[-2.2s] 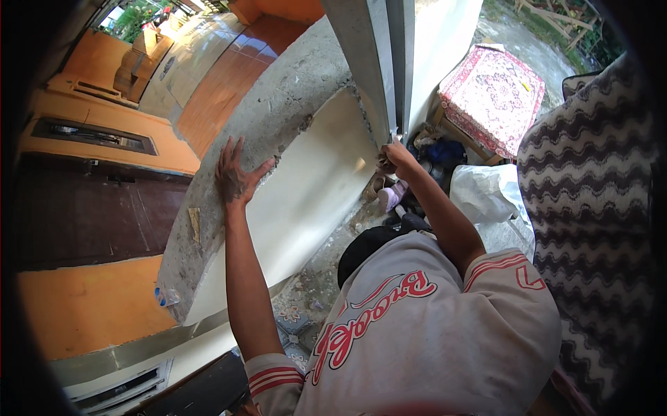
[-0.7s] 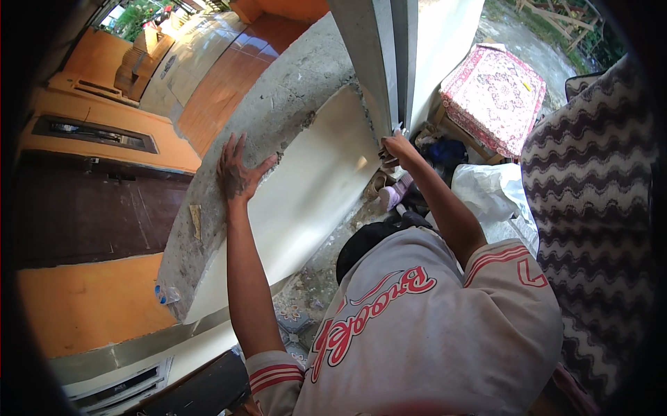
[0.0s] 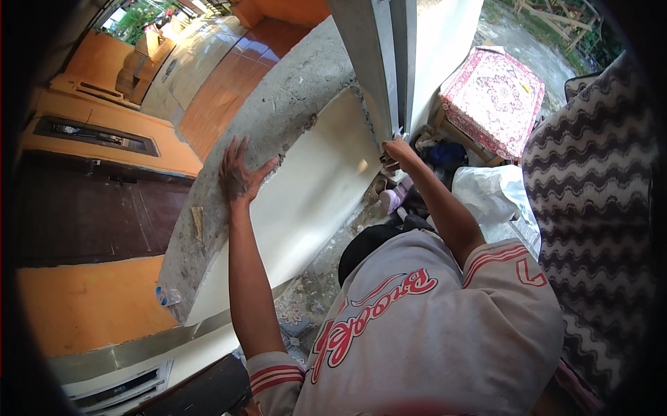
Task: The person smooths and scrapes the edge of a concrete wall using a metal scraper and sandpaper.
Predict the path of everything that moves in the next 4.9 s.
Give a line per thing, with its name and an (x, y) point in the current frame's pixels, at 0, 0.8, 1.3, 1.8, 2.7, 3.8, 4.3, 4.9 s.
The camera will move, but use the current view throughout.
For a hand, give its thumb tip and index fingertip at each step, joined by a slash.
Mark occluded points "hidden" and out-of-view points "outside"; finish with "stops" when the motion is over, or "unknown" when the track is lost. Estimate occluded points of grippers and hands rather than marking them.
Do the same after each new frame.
right hand: (383, 144)/(385, 147) (379, 143)/(386, 143) (390, 159)/(398, 148) (390, 146)/(390, 146) (376, 152)/(378, 151) (377, 145)/(387, 141) (376, 141)/(385, 142) (374, 142)/(396, 135)

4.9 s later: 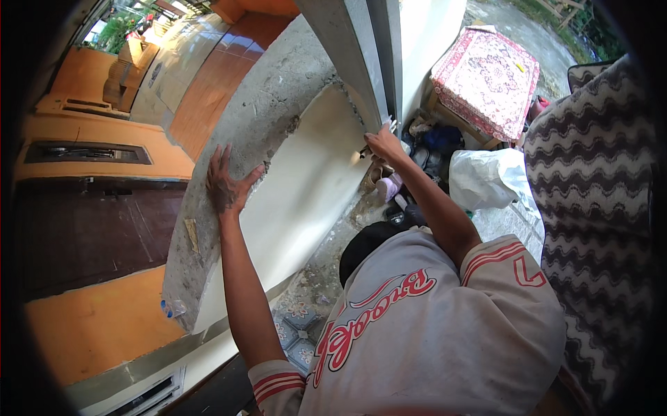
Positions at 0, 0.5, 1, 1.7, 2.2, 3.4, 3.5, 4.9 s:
small metal scraper with sandpaper: (386, 127) (385, 132) (392, 137) (371, 152) (396, 148) (382, 140) (383, 140) (393, 137)
right hand: (365, 136)/(388, 127) (361, 141)/(384, 129) (372, 145)/(389, 136) (370, 142)/(368, 138) (386, 148)/(382, 148) (374, 145)/(374, 145) stops

